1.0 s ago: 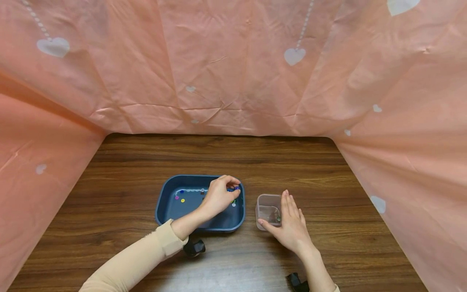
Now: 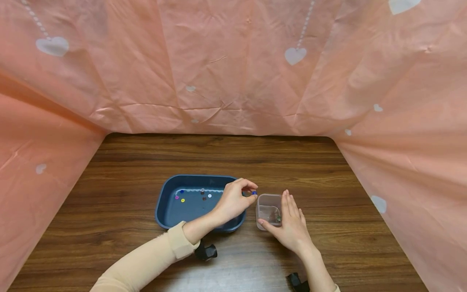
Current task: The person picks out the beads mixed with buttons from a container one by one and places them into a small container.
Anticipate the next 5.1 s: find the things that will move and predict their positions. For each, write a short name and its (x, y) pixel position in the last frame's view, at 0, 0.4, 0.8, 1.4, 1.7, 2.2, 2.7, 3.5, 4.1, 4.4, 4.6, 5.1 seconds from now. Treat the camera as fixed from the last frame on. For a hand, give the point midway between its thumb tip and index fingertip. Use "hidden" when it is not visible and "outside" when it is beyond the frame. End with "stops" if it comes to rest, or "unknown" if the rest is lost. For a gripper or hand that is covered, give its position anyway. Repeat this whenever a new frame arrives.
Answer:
blue glass bead: (255, 193) (261, 195) (266, 196) (273, 195) (275, 194) (274, 207) (274, 220) hidden hidden hidden hidden hidden
left hand: (262, 192) (268, 194) (273, 195) (280, 194) (281, 193) (283, 192) (282, 192) (278, 191) (271, 191) (269, 192) (268, 191) (263, 191)

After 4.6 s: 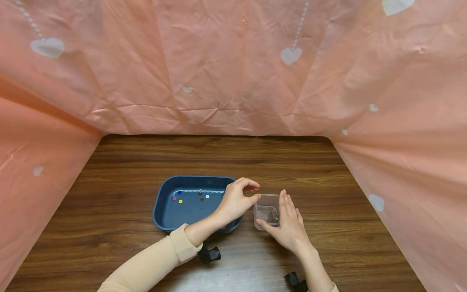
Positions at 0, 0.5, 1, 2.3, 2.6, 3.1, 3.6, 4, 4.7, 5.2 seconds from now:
left hand: (265, 191) (260, 191) (252, 191) (235, 189) (230, 188) (228, 190) (228, 191) stops

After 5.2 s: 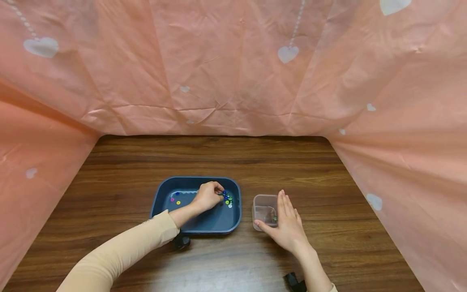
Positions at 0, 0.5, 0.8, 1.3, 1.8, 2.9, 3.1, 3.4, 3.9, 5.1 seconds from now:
green glass bead: hidden hidden hidden hidden hidden (222, 196) (223, 196) (222, 196) (223, 194) (236, 189)
left hand: (228, 195) (228, 196) (228, 197) (228, 198) (228, 198) (228, 197) (229, 197) (229, 196) (228, 194) (241, 189)

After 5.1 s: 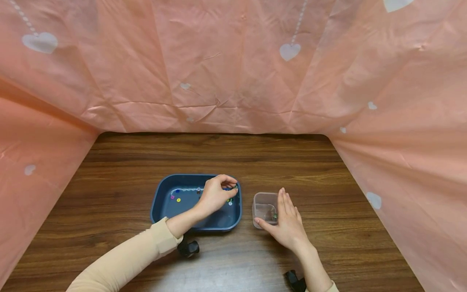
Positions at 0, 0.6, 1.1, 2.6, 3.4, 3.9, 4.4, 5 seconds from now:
green glass bead: (236, 187) (247, 188) (254, 190) (268, 196) (272, 193) (273, 201) (275, 209) (275, 209)
left hand: (242, 187) (253, 189) (259, 190) (272, 195) (277, 193) (277, 192) (275, 191) (272, 190)

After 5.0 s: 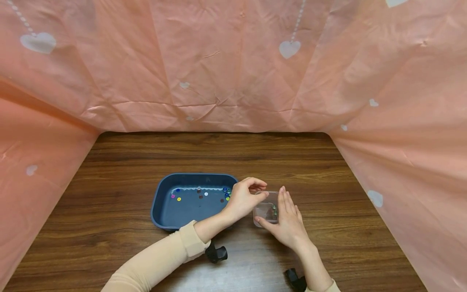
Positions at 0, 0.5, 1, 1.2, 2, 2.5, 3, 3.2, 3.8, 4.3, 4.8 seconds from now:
left hand: (272, 189) (265, 184) (258, 181) (255, 181) (245, 181) (238, 181) (236, 183) (235, 184) (236, 187) (235, 189) (235, 192)

